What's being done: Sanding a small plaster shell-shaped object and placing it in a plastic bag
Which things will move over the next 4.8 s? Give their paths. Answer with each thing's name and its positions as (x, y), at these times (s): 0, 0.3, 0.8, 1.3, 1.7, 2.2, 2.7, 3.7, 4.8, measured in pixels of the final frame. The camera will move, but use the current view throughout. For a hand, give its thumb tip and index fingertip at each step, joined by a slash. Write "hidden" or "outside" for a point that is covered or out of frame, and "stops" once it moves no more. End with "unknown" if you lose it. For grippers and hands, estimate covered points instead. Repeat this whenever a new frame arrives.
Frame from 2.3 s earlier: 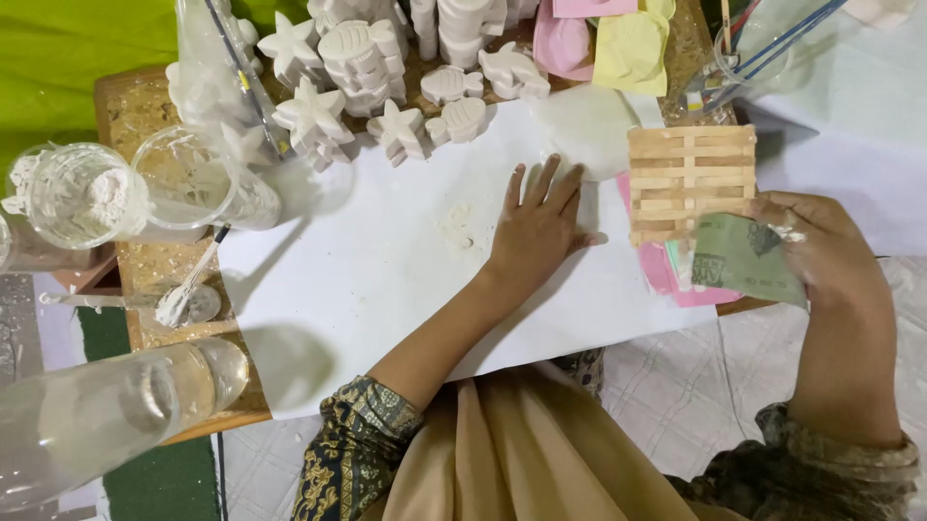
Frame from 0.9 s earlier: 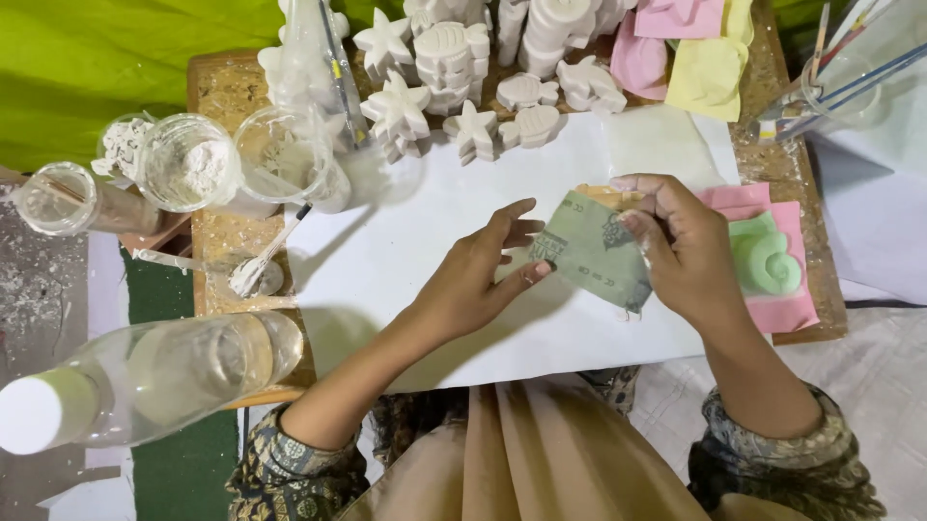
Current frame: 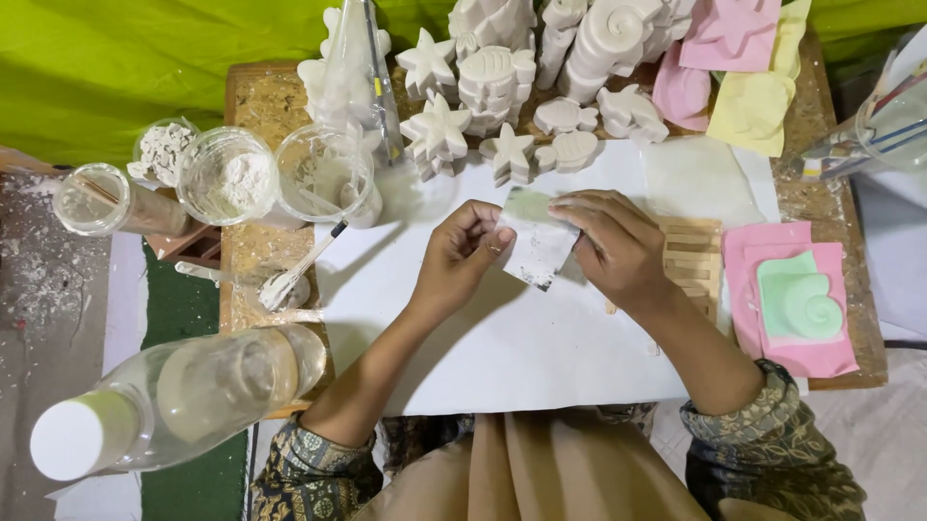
piece of sandpaper: (537, 237) (530, 245) (543, 247) (544, 234) (654, 147) (626, 102) (626, 107) (605, 218) (560, 227)
plaster spiral shell: (621, 28) (621, 28) (621, 28) (621, 28) (621, 28) (617, 17) (608, 30) (563, 124) (521, 241)
left hand: (509, 232)/(507, 225) (511, 228)/(504, 226) (520, 250)/(497, 244) (522, 247)/(514, 238) (510, 257)/(509, 260) (510, 265)/(509, 266) (507, 263)/(505, 262) (482, 219)/(481, 195) (515, 251)/(515, 244)
right hand: (571, 211)/(552, 215) (571, 242)/(547, 232) (545, 247)/(555, 242) (562, 220)/(554, 229) (671, 67)/(648, 97) (626, 31)/(626, 47) (621, 41)/(633, 66) (580, 143)/(588, 149) (557, 185)/(588, 145)

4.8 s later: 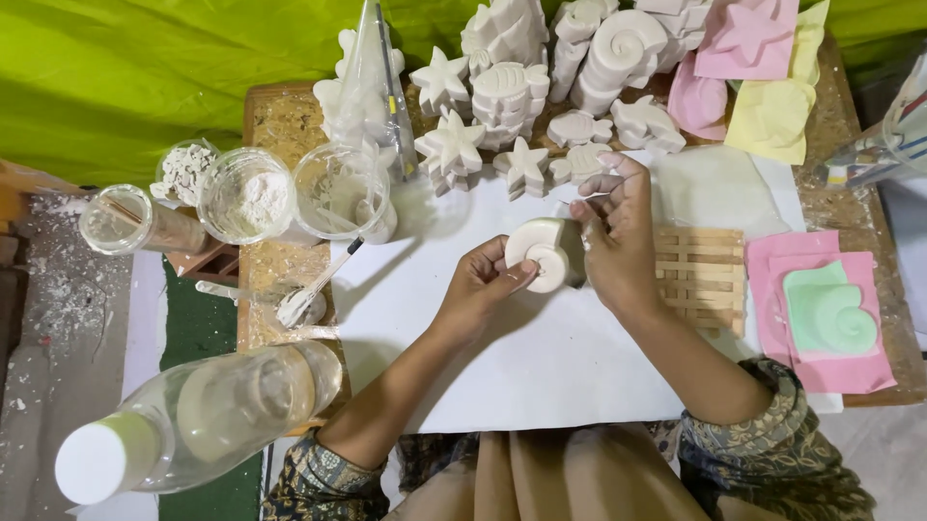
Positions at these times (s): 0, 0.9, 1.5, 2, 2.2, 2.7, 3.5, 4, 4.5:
piece of sandpaper: (581, 239) (583, 218) (621, 207) (579, 288) (575, 286) (571, 282) (568, 281) (590, 274) (580, 272)
plaster spiral shell: (542, 255) (512, 234) (499, 225) (518, 237) (520, 237) (519, 227) (544, 221) (534, 220) (525, 221)
left hand: (536, 264)/(536, 257) (511, 244)/(511, 239) (488, 240)/(484, 209) (507, 246)/(507, 217) (508, 248)/(506, 213) (507, 243)/(488, 204) (530, 257)/(514, 230) (515, 246)/(502, 216) (492, 230)/(499, 203)
right hand: (577, 197)/(608, 156) (580, 216)/(574, 191) (625, 217)/(633, 162) (538, 286)/(552, 242) (541, 274)/(556, 251) (544, 253)/(550, 242) (546, 240)/(543, 242) (568, 224)/(559, 232) (557, 223)/(545, 246)

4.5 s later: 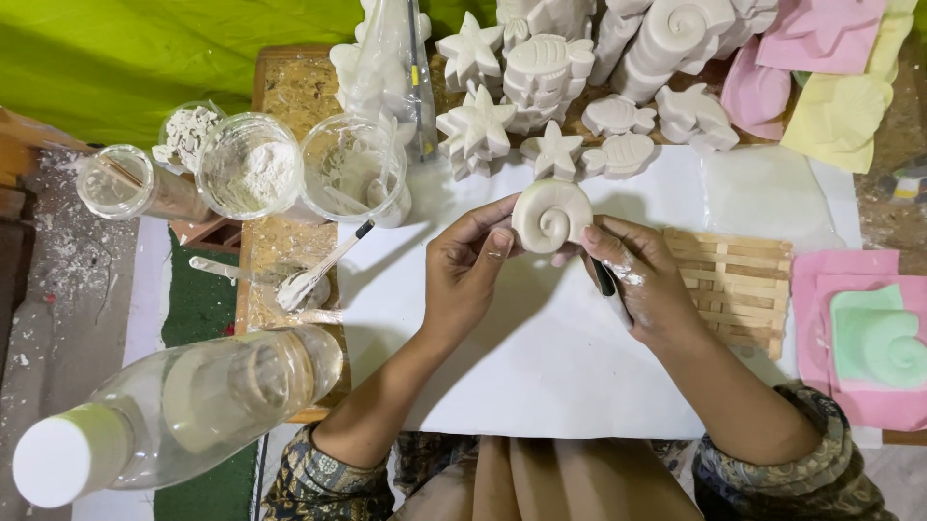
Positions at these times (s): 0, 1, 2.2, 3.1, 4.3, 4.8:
piece of sandpaper: (604, 275) (626, 240) (587, 222) (571, 233) (569, 241) (561, 255)
plaster spiral shell: (552, 217) (536, 222) (535, 227) (526, 224) (523, 221) (513, 216)
left hand: (512, 222)/(521, 193) (518, 227)/(524, 215) (544, 247)/(514, 205) (537, 243)/(511, 203) (536, 241)/(501, 203) (523, 232)/(492, 198)
right hand: (584, 220)/(568, 244) (658, 197)/(596, 184) (599, 229)/(584, 208) (586, 238)/(560, 221) (571, 247)/(562, 233) (563, 257)/(560, 251)

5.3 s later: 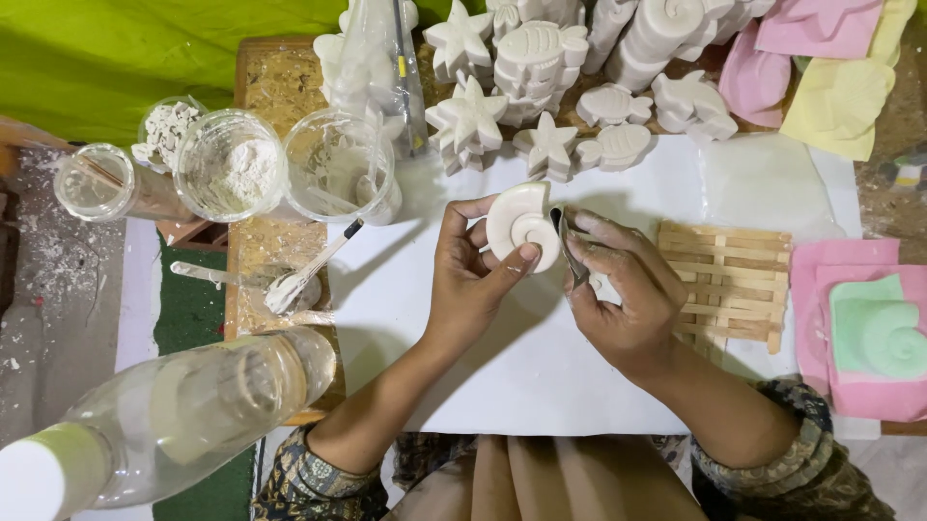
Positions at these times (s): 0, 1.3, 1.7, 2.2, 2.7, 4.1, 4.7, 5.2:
left hand: (533, 245)/(501, 206) (528, 237)/(505, 232) (533, 237)/(503, 232) (526, 227)/(506, 223) (525, 224)/(507, 220) (517, 227)/(518, 218) (525, 233)/(512, 225) (521, 232)/(504, 225)

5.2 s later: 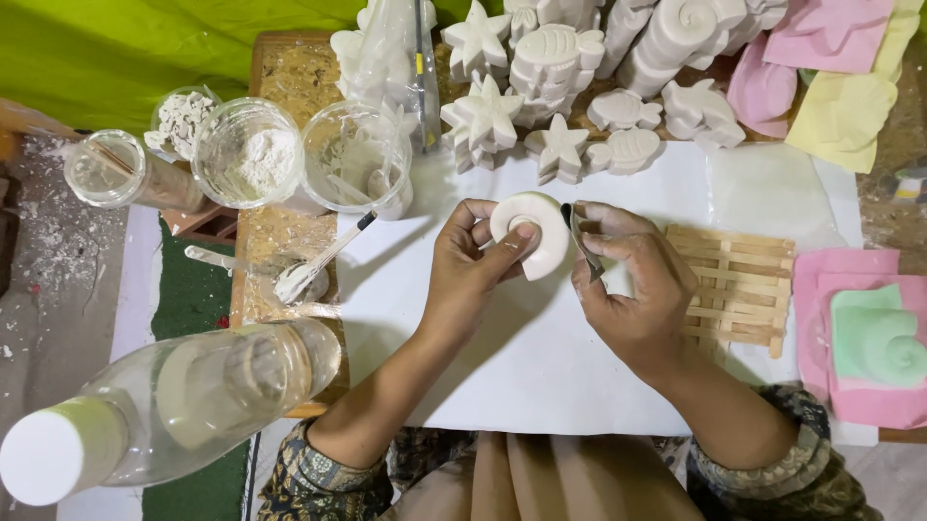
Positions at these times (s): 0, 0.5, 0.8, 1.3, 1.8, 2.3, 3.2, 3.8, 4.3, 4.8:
piece of sandpaper: (584, 242) (580, 242) (582, 240) (582, 241) (585, 235) (580, 245) (584, 241) (597, 221) (596, 227) (591, 232)
plaster spiral shell: (530, 234) (526, 230) (528, 229) (526, 224) (532, 227) (521, 219) (523, 219) (536, 217) (550, 221) (546, 219)
left hand: (528, 228)/(511, 221) (524, 221)/(505, 200) (524, 224)/(510, 200) (520, 223)/(501, 207) (526, 225)/(506, 218) (511, 213)/(512, 200) (515, 214)/(507, 214) (517, 221)/(511, 220) (523, 236)/(522, 203) (518, 236)/(518, 200)
right hand: (583, 237)/(584, 247) (582, 239)/(584, 246) (582, 237)/(586, 244) (580, 236)/(584, 243) (583, 231)/(587, 238) (583, 244)/(584, 250) (588, 241)/(589, 245) (598, 230)/(611, 235) stops

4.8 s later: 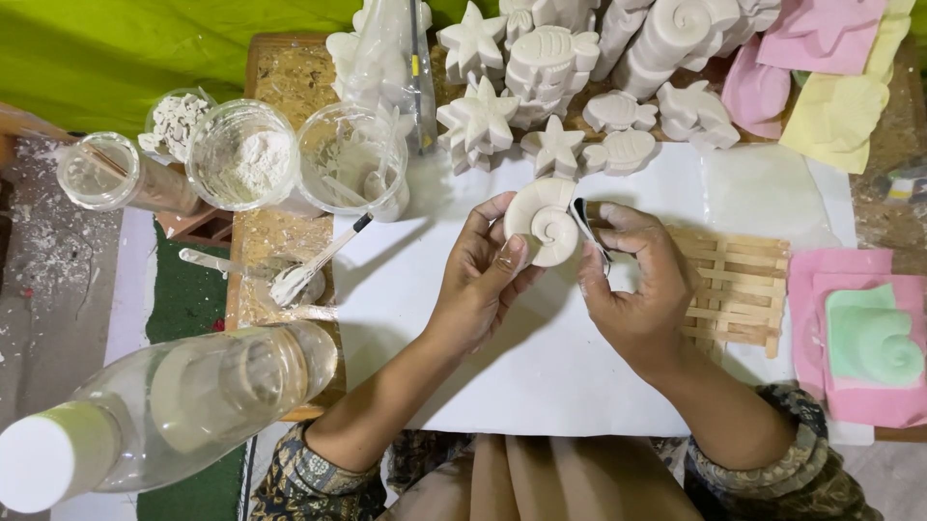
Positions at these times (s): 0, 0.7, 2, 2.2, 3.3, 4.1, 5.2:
plaster spiral shell: (543, 221) (544, 220) (534, 230) (534, 231) (531, 233) stops
left hand: (515, 238)/(515, 203) (524, 241)/(526, 193) (488, 228)/(523, 211) (490, 228)/(525, 212) (494, 232)/(529, 217) (495, 232)/(531, 221) (498, 225)/(529, 211)
right hand: (592, 237)/(604, 241) (603, 228)/(609, 237) (596, 230)/(599, 253) (591, 233)/(593, 260) (581, 231)/(583, 257) (577, 239)/(580, 252) (598, 230)/(584, 240)

